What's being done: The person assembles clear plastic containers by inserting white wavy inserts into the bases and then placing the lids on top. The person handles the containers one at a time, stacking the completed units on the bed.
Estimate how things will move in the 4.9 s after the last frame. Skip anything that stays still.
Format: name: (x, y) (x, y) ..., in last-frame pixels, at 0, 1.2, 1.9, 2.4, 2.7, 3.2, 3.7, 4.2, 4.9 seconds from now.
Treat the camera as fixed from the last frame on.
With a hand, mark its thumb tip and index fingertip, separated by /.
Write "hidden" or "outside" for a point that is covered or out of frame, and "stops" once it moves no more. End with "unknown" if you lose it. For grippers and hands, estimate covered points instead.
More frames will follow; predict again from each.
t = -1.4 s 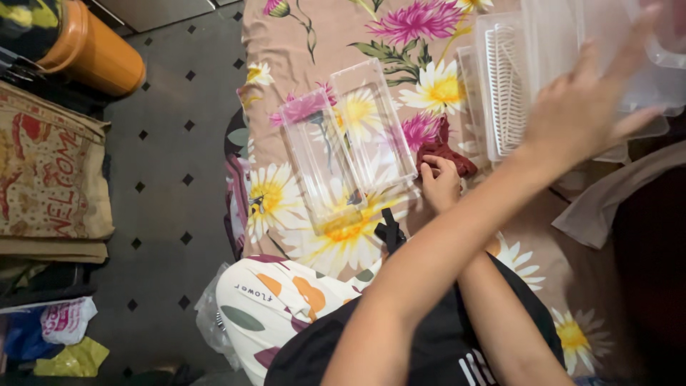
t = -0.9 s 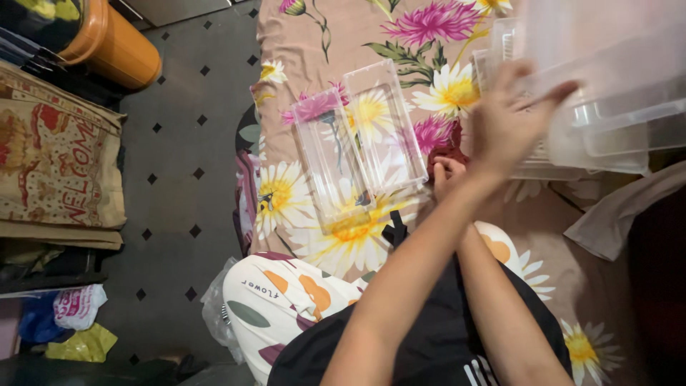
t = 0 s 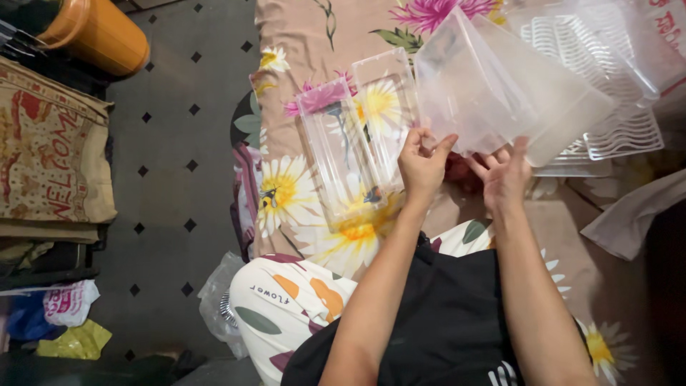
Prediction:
clear plastic container base: (463, 86) (290, 155) (293, 159) stops
clear plastic container base: (541, 96) (453, 99) stops
left hand: (453, 137)/(435, 143) (308, 207)/(286, 204) (289, 204)/(270, 191) (278, 196)/(269, 191) (340, 172)/(334, 150) (454, 179)/(454, 146) (462, 166)/(454, 150) (522, 170)/(522, 151) (549, 118)/(542, 122)
right hand: (517, 140)/(503, 139) (434, 174)/(434, 172) (412, 181)/(426, 177) (365, 199)/(367, 207) (469, 160)/(490, 155) (532, 159)/(575, 156) (598, 150)/(656, 149) (589, 126)/(603, 105) (580, 148)/(615, 140)

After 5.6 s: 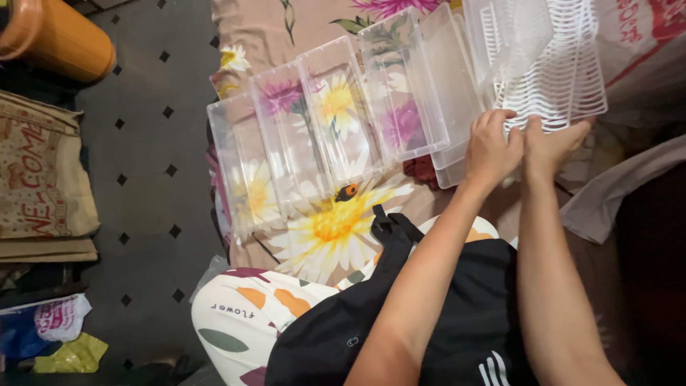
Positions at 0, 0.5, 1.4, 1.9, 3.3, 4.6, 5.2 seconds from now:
white wavy insert: hidden hidden (479, 114) (288, 134) (322, 115) stops
white wavy insert: hidden hidden hidden hidden (275, 117) (250, 125) (250, 125)
white wavy insert: hidden hidden hidden hidden (219, 133) (347, 88) (374, 83)
white wavy insert: hidden hidden hidden hidden (217, 145) (263, 150) (269, 151)
white wavy insert: hidden hidden hidden hidden (208, 158) (251, 152) (258, 154)
left hand: (515, 128)/(511, 113) (511, 127)/(506, 111) (445, 130)/(459, 118) (283, 167)/(292, 152) (228, 150)/(220, 136) (260, 147)/(263, 139) (266, 148)/(270, 141)
right hand: (533, 122)/(597, 105) (546, 116)/(602, 85) (475, 185)/(515, 148) (304, 187)/(322, 167) (316, 151)/(317, 130) (376, 102)/(373, 90) (368, 116)/(372, 111)

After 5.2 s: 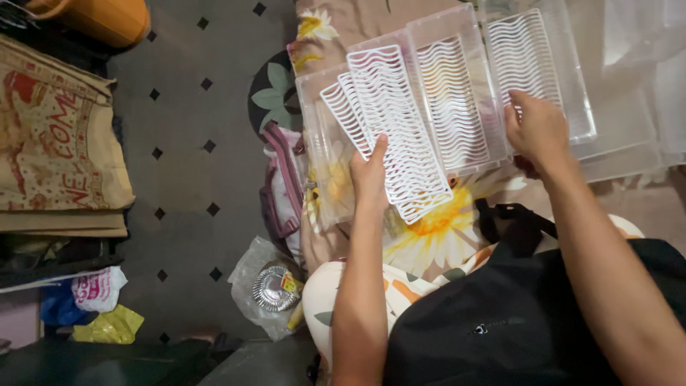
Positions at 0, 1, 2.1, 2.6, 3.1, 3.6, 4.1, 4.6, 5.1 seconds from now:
clear plastic container base: hidden hidden hidden hidden (663, 64) (658, 33) (614, 37) (462, 99) (453, 90)
white wavy insert: (451, 104) (451, 104) (454, 97) (451, 92) (466, 107) stops
white wavy insert: (525, 70) (522, 87) stops
white wavy insert: (399, 133) (324, 125) hidden hidden (338, 159) stops
white wavy insert: (384, 142) (232, 161) (348, 135) (344, 136) (426, 149) (432, 150) (392, 134) (408, 144) (430, 128)
white wavy insert: (370, 145) (222, 184) (330, 139) (326, 140) (416, 156) (422, 155) (388, 145) (402, 158) (410, 157)
left hand: (383, 138)/(383, 130) (225, 172)/(230, 161) (340, 131)/(336, 128) (338, 132)/(334, 130) (412, 147)/(410, 141) (425, 155)/(420, 143) (393, 146)/(384, 136) (405, 152)/(399, 140) (379, 136)/(394, 147)
right hand: (505, 107)/(505, 102) (344, 169)/(340, 144) (452, 157)/(465, 139) (452, 147)/(457, 136) (457, 176)/(455, 145) (593, 82)/outside (612, 77)/(646, 75) (500, 152)/(520, 148) (469, 148)/(466, 155)

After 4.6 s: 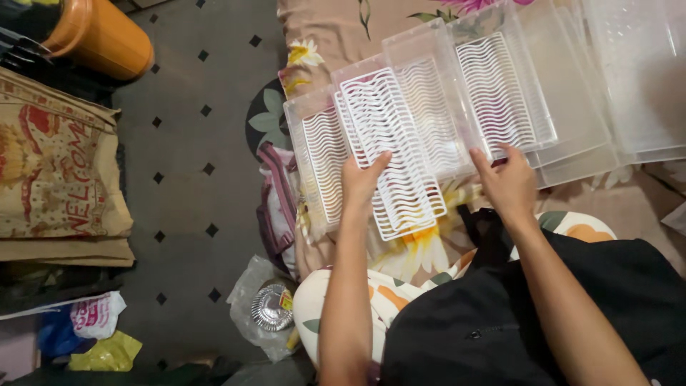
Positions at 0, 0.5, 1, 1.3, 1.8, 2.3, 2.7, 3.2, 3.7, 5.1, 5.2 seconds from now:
clear plastic container base: (434, 102) (423, 94) (423, 94) (425, 96) (446, 73) (396, 15) (386, 4) (400, 14) stops
white wavy insert: (392, 148) (411, 132) (427, 114) (425, 114) (440, 85) (402, 20) (391, 18) (400, 21) stops
white wavy insert: (386, 161) (393, 160) (386, 156) (420, 166) (418, 164) (376, 155) (372, 149) (389, 137) (477, 161) (592, 111) (592, 111)
frosted plastic lid: (648, 75) (648, 75) (648, 75) (648, 75) (648, 75) (648, 75) (648, 75) (648, 75) (642, 71) (531, 90) (455, 100)
left hand: (388, 155)/(382, 144) (363, 142)/(379, 151) (356, 143)/(372, 145) (387, 140)/(407, 144) (386, 141)/(409, 145) (343, 150)/(356, 141) (344, 144)/(357, 136) (362, 142)/(371, 137) (445, 156)/(454, 159) (431, 114)/(430, 110) (373, 127)/(378, 128)
right hand: (477, 151)/(496, 147) (448, 149)/(446, 156) (472, 113)/(482, 100) (468, 129)/(476, 121) (484, 111)/(493, 105) (393, 60)/(401, 54) (362, 31)/(387, 34) (571, 92)/(578, 72) (663, 144)/outside (603, 147)/(607, 117) (529, 171)/(519, 149)

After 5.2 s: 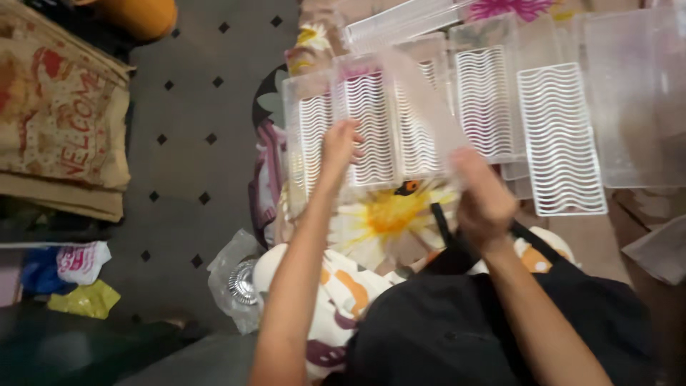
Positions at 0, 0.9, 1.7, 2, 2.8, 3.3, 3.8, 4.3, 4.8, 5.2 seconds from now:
clear plastic container base: (311, 139) (320, 143) (340, 122) (364, 112) (422, 107) (447, 129) (411, 135) (386, 142) (358, 131) (325, 127)
white wavy insert: (315, 145) (321, 149) (337, 128) (362, 118) (418, 115) (440, 138) (407, 148) (381, 149) (353, 135) (325, 133)
frosted plastic lid: (427, 107) (326, 139) (346, 117) (370, 106) (430, 101) (452, 126) (415, 133) (389, 140) (361, 127) (325, 125)
left hand: (353, 123)/(359, 126) (304, 137)/(298, 141) (313, 117)/(322, 122) (340, 122)/(348, 122) (334, 113)/(355, 112) (355, 119)/(369, 124) (386, 127)/(401, 130) (351, 103)/(362, 100) (278, 100)/(304, 87) (286, 101)/(286, 113)
right hand: (473, 183)/(463, 158) (335, 184)/(344, 160) (379, 153)/(379, 140) (424, 148)/(454, 131) (478, 121)/(478, 113) (489, 113)/(486, 101) (439, 118)/(428, 117) (424, 132)/(410, 139) (419, 122)/(448, 101) (386, 163)/(387, 150)

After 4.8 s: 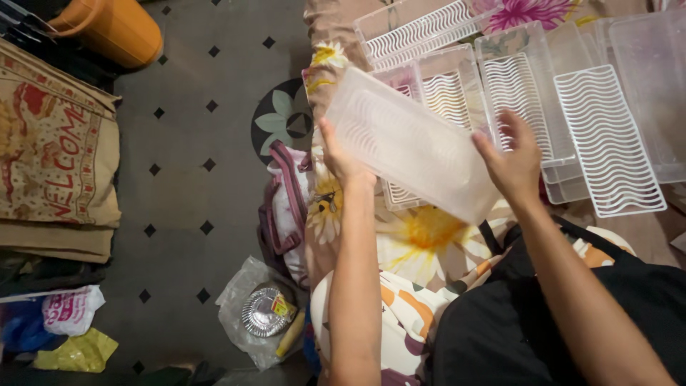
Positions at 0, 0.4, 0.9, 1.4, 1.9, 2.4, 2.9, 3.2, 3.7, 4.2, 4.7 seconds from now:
clear plastic container base: (399, 123) (399, 123) (399, 123) (399, 123) (399, 123) (399, 123) (399, 123) (407, 138) (425, 134) (437, 124) (475, 137)
clear plastic container base: (413, 148) (369, 145) (345, 163) stops
white wavy insert: (402, 145) (402, 145) (402, 145) (402, 145) (402, 145) (402, 145) (402, 145) (406, 144) (425, 142) (433, 130) (469, 145)
white wavy insert: (407, 152) (369, 151) (347, 169) stops
frosted plastic lid: (413, 144) (367, 142) (344, 160) stops
frosted plastic lid: (654, 96) (654, 96) (654, 96) (654, 96) (674, 98) (599, 96) (403, 133) (408, 134) (424, 129) (437, 118) (473, 127)
left hand: (323, 120)/(344, 103) (323, 119)/(317, 131) (324, 155)/(318, 152) (426, 151)/(418, 129) (458, 168)/(455, 152) (389, 157)/(384, 149) (398, 143)/(379, 143) (401, 143)/(371, 142) (400, 138)/(398, 142) (430, 134)/(417, 130) (405, 143)/(398, 139)
right hand: (478, 135)/(505, 111) (439, 179)/(433, 165) (412, 191)/(412, 182) (652, 152)/(664, 135) (643, 154)/(654, 154) (573, 125)/(582, 124) (446, 165)/(451, 160) (443, 176)/(452, 168) (464, 155)/(450, 152) (501, 164)/(496, 145) (535, 156)/(518, 145)

